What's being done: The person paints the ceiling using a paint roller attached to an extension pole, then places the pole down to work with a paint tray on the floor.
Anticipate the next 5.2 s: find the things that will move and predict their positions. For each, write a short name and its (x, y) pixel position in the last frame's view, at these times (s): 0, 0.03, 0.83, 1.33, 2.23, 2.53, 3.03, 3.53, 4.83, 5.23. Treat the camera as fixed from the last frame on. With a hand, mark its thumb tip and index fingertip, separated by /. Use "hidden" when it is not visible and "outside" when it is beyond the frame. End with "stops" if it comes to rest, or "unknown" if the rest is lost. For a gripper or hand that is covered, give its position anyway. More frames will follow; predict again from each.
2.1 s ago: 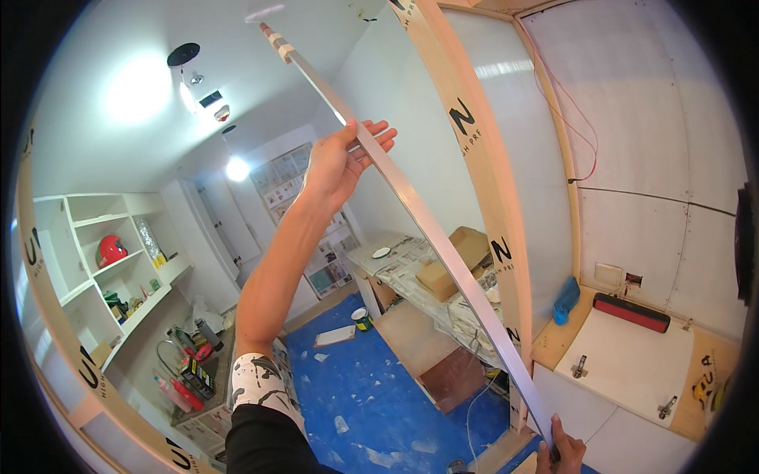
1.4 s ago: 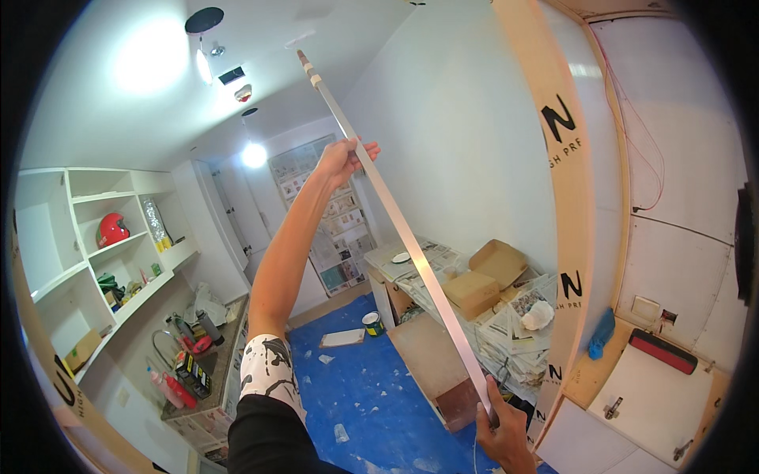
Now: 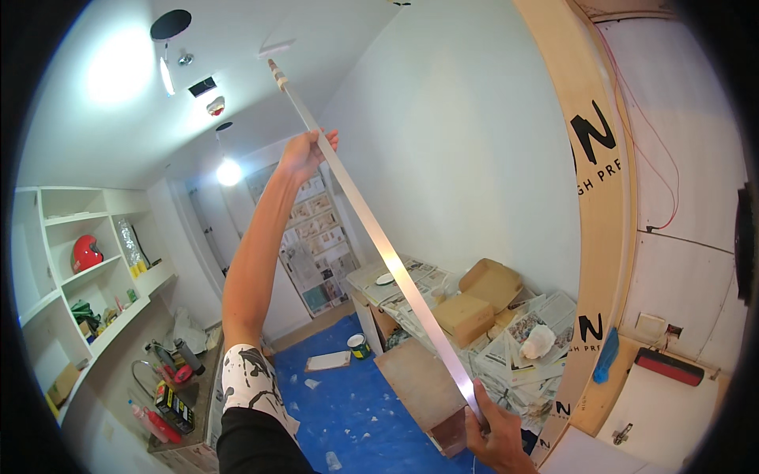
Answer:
paint roller on metal extension pole: (362, 211) (363, 212) (396, 228) (415, 224) (377, 252) (381, 298) (498, 367) (480, 343) hidden hidden
left hand: (318, 131)/(327, 131) (318, 131)/(327, 131) (320, 117)/(332, 115) (335, 106)/(349, 107) (314, 128)/(328, 128) (296, 114)/(317, 116) (331, 74)/(367, 88) (305, 70)/(330, 75) unknown
right hand: (473, 422)/(480, 391) (474, 422)/(480, 391) outside/(539, 451) outside/(558, 456) outside/(518, 473) outside unknown

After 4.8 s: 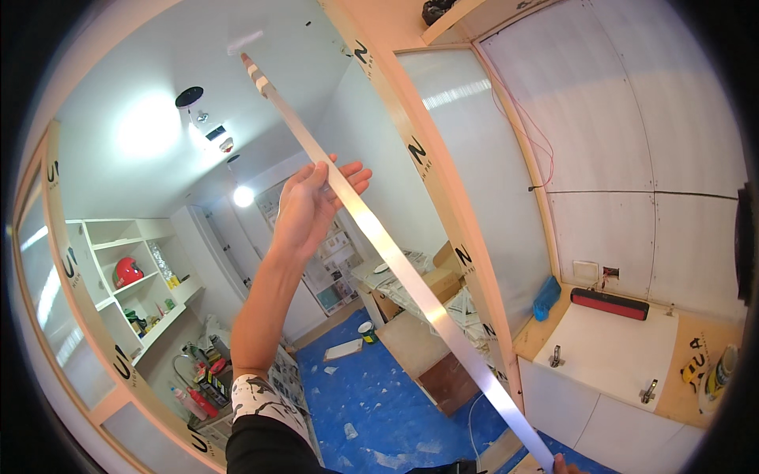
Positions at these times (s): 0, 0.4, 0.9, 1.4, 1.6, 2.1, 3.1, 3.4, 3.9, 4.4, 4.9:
paint roller on metal extension pole: (375, 232) (338, 260) (311, 265) (313, 254) (314, 247) (316, 230) (410, 196) (413, 215) (374, 227) (350, 236) (330, 233)
left hand: (320, 163)/(336, 161) (302, 199)/(318, 196) (279, 200)/(292, 199) (281, 187)/(289, 185) (283, 185)/(290, 183) (284, 179)/(290, 177) (358, 130)/(374, 131) (382, 160)/(395, 161) (341, 170)/(356, 168) (306, 163)/(321, 162) (291, 173)/(299, 170)
right hand: (550, 473)/(557, 455) outside outside (414, 413)/(415, 392) (389, 375)/(390, 355) (374, 324)/(375, 305) (582, 452)/(593, 430) (586, 471)/(595, 452) outside/(560, 456) outside/(527, 455) (443, 397)/(446, 373)

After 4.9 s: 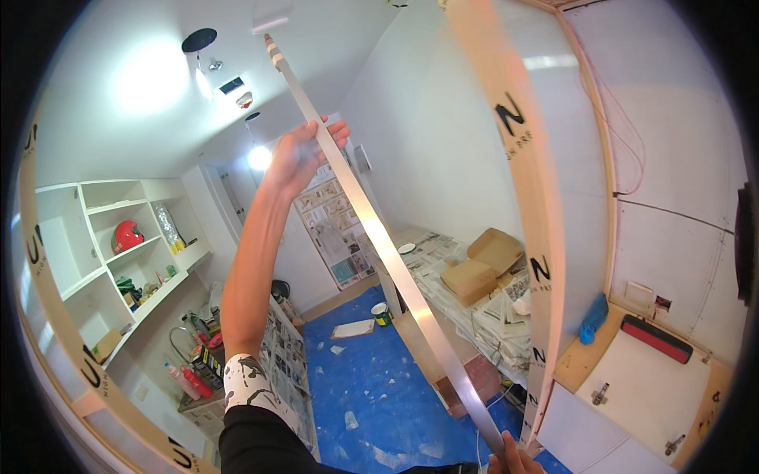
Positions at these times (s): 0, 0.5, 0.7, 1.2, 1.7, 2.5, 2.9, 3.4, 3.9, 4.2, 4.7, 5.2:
paint roller on metal extension pole: (371, 223) (342, 198) (345, 196) (436, 182) (670, 200) (520, 215) (391, 200) (361, 187) (395, 185) (394, 173) (409, 167) (448, 184)
left hand: (314, 122)/(328, 120) (304, 131)/(313, 129) (304, 128)/(314, 127) (353, 85)/(376, 86) outside/(554, 5) (380, 44)/(401, 50) (333, 111)/(343, 110) (325, 128)/(330, 128) (370, 135)/(374, 136) (374, 127)/(378, 127) (385, 117)/(391, 116) (407, 111)/(413, 107)
right hand: (496, 459)/(509, 435) (422, 340)/(428, 317) (429, 343)/(434, 321) (572, 452)/(587, 429) unknown

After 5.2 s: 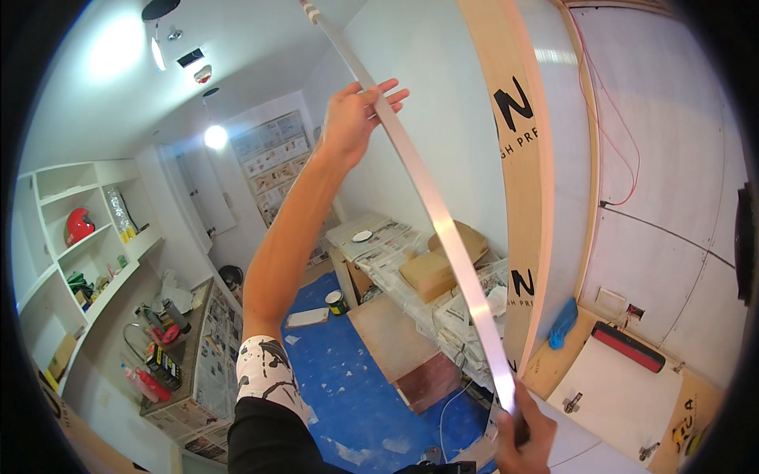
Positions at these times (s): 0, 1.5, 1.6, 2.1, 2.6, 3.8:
paint roller on metal extension pole: (423, 184) (383, 166) (385, 166) (352, 152) (348, 148) (400, 151)
left hand: (374, 88)/(382, 84) (350, 98)/(360, 96) (352, 95)/(360, 94) (331, 107)/(331, 105) (340, 125)/(341, 124) (373, 102)/(382, 97)
right hand: (503, 415)/(516, 380) (457, 344)/(466, 315) (462, 339)/(470, 309) (381, 217)/(385, 203) (371, 195)/(375, 184) (470, 309)/(478, 281)

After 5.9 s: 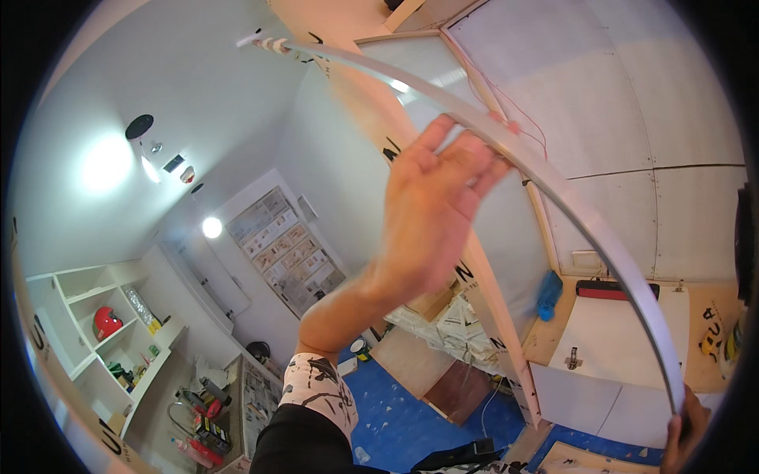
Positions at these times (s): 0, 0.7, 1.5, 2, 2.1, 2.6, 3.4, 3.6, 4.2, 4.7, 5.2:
paint roller on metal extension pole: (534, 164) (390, 375) (371, 398) (416, 429) (416, 429) (385, 416) (369, 411) (356, 398) (343, 358) (331, 339) (333, 334)
left hand: (463, 145)/(476, 110) (340, 314)/(342, 325) (396, 399)/(402, 403) (382, 462)/(388, 469) (377, 459)/(383, 466) (363, 417)/(368, 421) outside (341, 468)/(344, 469) (323, 450)/(325, 452) (312, 402)/(314, 405) (308, 396)/(310, 397)
right hand: (667, 412)/(682, 383) outside/(551, 472) (454, 441)/(461, 441) (455, 448)/(460, 449) (457, 447)/(461, 447) (466, 441)/(470, 442) (393, 424)/(401, 426) (375, 409)/(382, 410) (352, 364)/(355, 363) (331, 345)/(333, 343) (330, 339)/(333, 338)

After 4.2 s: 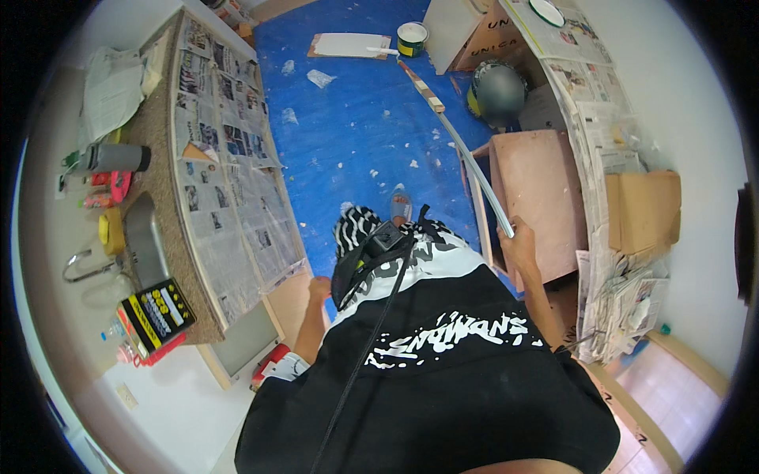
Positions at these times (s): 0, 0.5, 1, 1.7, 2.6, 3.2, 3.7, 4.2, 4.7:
paint roller on metal extension pole: (474, 167) (463, 88) (456, 65) (447, 62) (449, 54) (431, 24) outside outside outside
left hand: (329, 279)/(329, 279) (305, 145)/(306, 148) (299, 126)/(300, 128) (305, 118)/(306, 120) (308, 125)/(310, 126) (303, 124)/(306, 125) (396, 151)/(399, 152) (427, 124)/(428, 127) (460, 96)/(461, 101)
right hand: (503, 230)/(507, 226) (485, 146)/(486, 135) (472, 102)/(473, 96) (461, 82)/(460, 78) (469, 83)/(474, 81) (467, 38)/(462, 35) (455, 0)/outside outside outside

